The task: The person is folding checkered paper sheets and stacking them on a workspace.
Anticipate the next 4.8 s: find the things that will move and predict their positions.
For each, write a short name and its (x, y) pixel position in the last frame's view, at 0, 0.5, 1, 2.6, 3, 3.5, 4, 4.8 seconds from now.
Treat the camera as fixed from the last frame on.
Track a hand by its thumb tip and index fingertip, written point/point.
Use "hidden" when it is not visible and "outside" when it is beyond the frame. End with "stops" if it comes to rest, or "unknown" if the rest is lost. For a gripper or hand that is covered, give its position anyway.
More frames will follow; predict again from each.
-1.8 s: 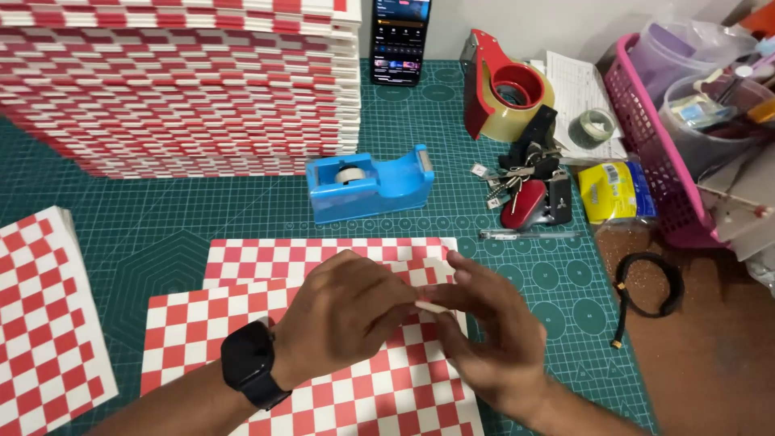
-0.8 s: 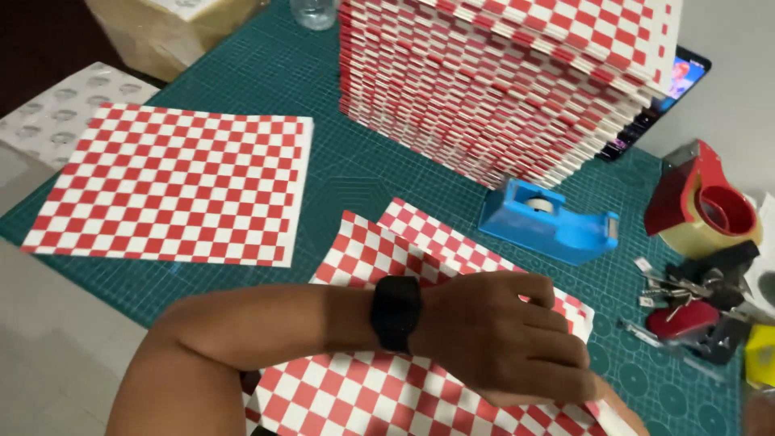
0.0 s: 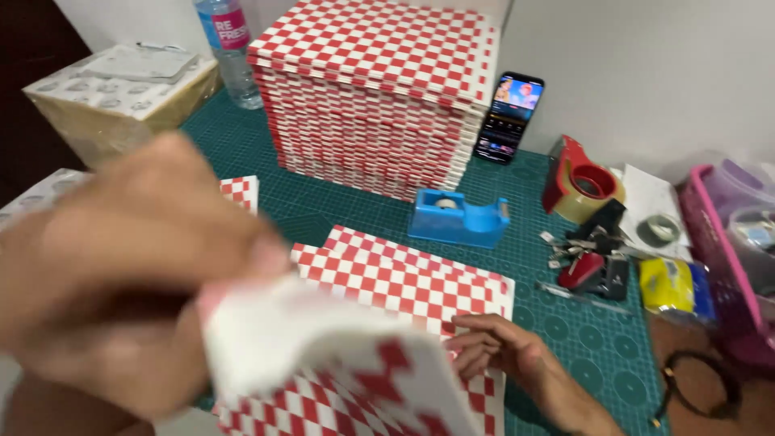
red checkered paper bundle: (333, 375) (389, 337) (396, 334) (489, 330) (485, 243) (478, 226) (389, 307) (463, 303)
red checkered paper bundle: (240, 194) (240, 194) (240, 194) (359, 264) (449, 312) (429, 310) (401, 294) (467, 303)
left hand: (233, 304)/(280, 260) (475, 235)/(478, 232) (135, 179)/(132, 172) (164, 223)/(162, 216) (283, 273)/(282, 277) (277, 274)/(281, 280) (276, 294)/(282, 271) (296, 305)/(308, 291)
right hand: (533, 347)/(452, 324) (487, 334)/(480, 311) (473, 332)/(465, 308) (495, 325)/(480, 303) (499, 324)/(479, 294) (501, 322)/(481, 306) (525, 328)/(515, 301) (568, 339)/(593, 306)

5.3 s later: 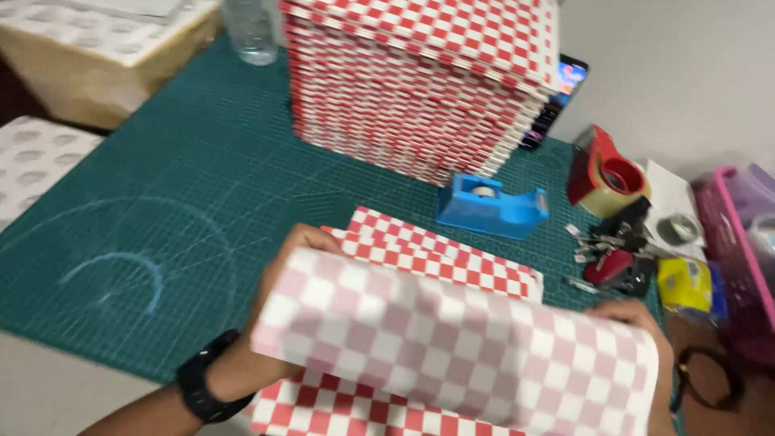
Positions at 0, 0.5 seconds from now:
red checkered paper bundle: (460, 345) (458, 250)
red checkered paper bundle: (460, 345) (458, 250)
left hand: (353, 293)/(335, 264) (360, 204)/(359, 168)
right hand: (599, 340)/(594, 322) (582, 287)/(585, 261)

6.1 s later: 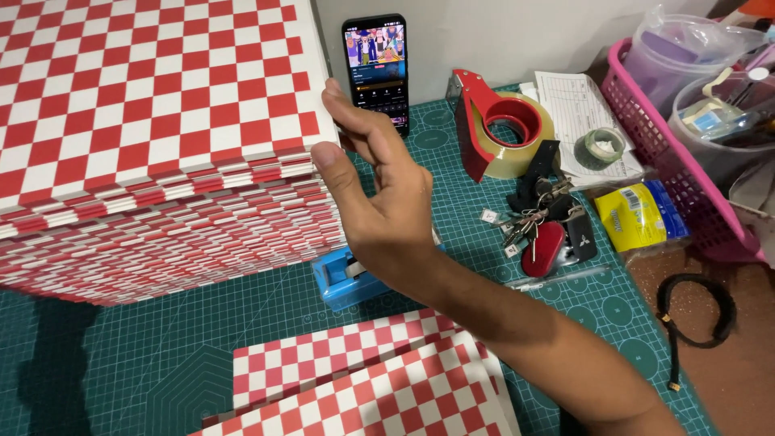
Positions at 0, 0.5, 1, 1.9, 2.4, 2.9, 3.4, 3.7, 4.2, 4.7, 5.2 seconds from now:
red checkered paper bundle: (151, 91) (151, 93) (104, 136) stops
loose pile of checkered sheets: (387, 400) (387, 400) (387, 400) (387, 400) (387, 400) (387, 400) (387, 400) (387, 400) outside outside outside
right hand: (325, 157)/(327, 101) (325, 167)/(346, 89) (436, 112)/(492, 6) (479, 159)/(509, 152) unknown

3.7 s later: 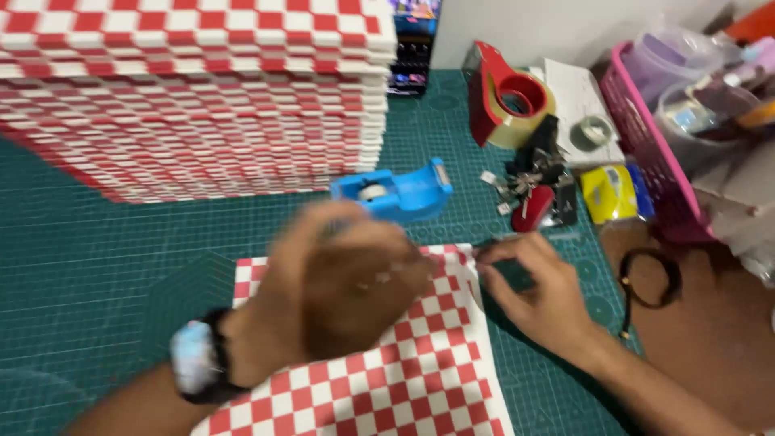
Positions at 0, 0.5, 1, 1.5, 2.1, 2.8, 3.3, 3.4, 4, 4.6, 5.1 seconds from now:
loose pile of checkered sheets: (369, 375) (351, 380) (346, 383) (342, 385) (340, 386) (341, 382) (341, 383) (340, 384) (341, 382) (340, 376) (343, 369)
left hand: (408, 263)/(423, 267) (427, 290)/(427, 265) (401, 282)/(407, 297) (415, 289)/(417, 300) (413, 311)/(415, 305) (418, 297)/(435, 294) (415, 296)/(426, 297) (424, 295)/(419, 301) (422, 306)/(415, 290) (426, 299)/(422, 300) (417, 307)/(416, 304)
right hand: (485, 270)/(483, 263) (462, 297)/(461, 279) (455, 298)/(466, 276) (453, 295)/(467, 268) (454, 308)/(472, 282) (471, 295)/(488, 275) (467, 293)/(487, 265) (457, 296)/(475, 276) (453, 299)/(470, 275) (466, 300)/(490, 276) (461, 310)/(478, 285)

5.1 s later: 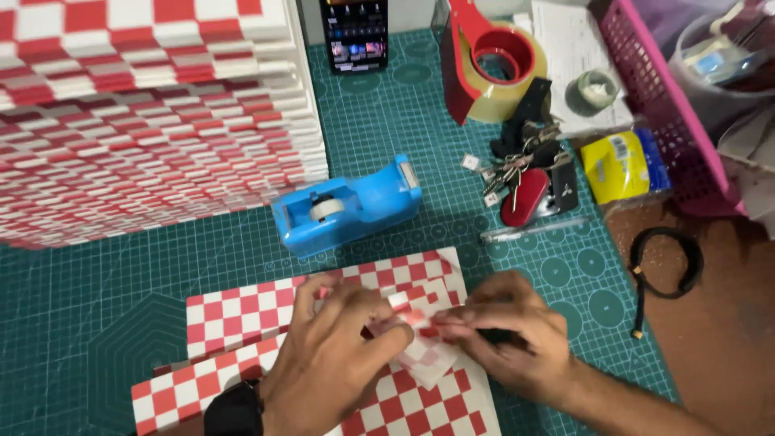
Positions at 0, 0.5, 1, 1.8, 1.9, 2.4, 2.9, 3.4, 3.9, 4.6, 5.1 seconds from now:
loose pile of checkered sheets: (333, 385) (325, 386) (325, 390) (322, 403) (322, 404) (320, 404) (321, 399) (322, 396) (322, 396) (322, 394) (325, 405)
left hand: (394, 338)/(391, 339) (392, 328)/(396, 336) (380, 324)/(390, 336) (380, 324)/(391, 343) (381, 322)/(395, 337) (366, 325)/(387, 338) (369, 324)/(384, 347) (365, 328)/(398, 335) (369, 327)/(392, 341) (372, 327)/(395, 338) (381, 326)/(395, 338)
right hand: (444, 342)/(460, 316) (442, 323)/(461, 305) (442, 320)/(458, 298) (437, 339)/(470, 326) (460, 322)/(473, 320) (438, 325)/(440, 310) (440, 309)/(441, 294) (452, 314)/(462, 284) (451, 331)/(458, 318) (443, 339)/(451, 318) (449, 332)/(482, 295)

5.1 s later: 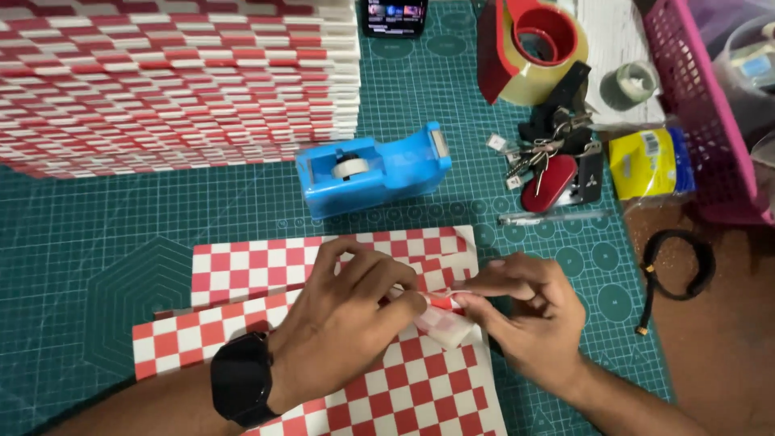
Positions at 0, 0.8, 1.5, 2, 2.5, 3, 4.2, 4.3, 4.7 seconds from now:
loose pile of checkered sheets: (333, 366) (337, 352) (335, 349) (335, 350) (332, 351) (332, 350) (332, 362) stops
left hand: (395, 294)/(409, 307) (406, 293)/(408, 314) (396, 296)/(410, 312) (390, 297)/(409, 314) (379, 300)/(419, 296) (394, 297)/(414, 307) (405, 299)/(414, 304) (406, 299)/(414, 302) (392, 291)/(411, 300)
right hand: (462, 307)/(501, 272) (452, 295)/(459, 267) (457, 287)/(459, 266) (455, 291)/(466, 252) (461, 288)/(476, 248) (484, 292)/(493, 277) (457, 302)/(487, 259) (456, 302)/(485, 260) (458, 304)/(488, 269)

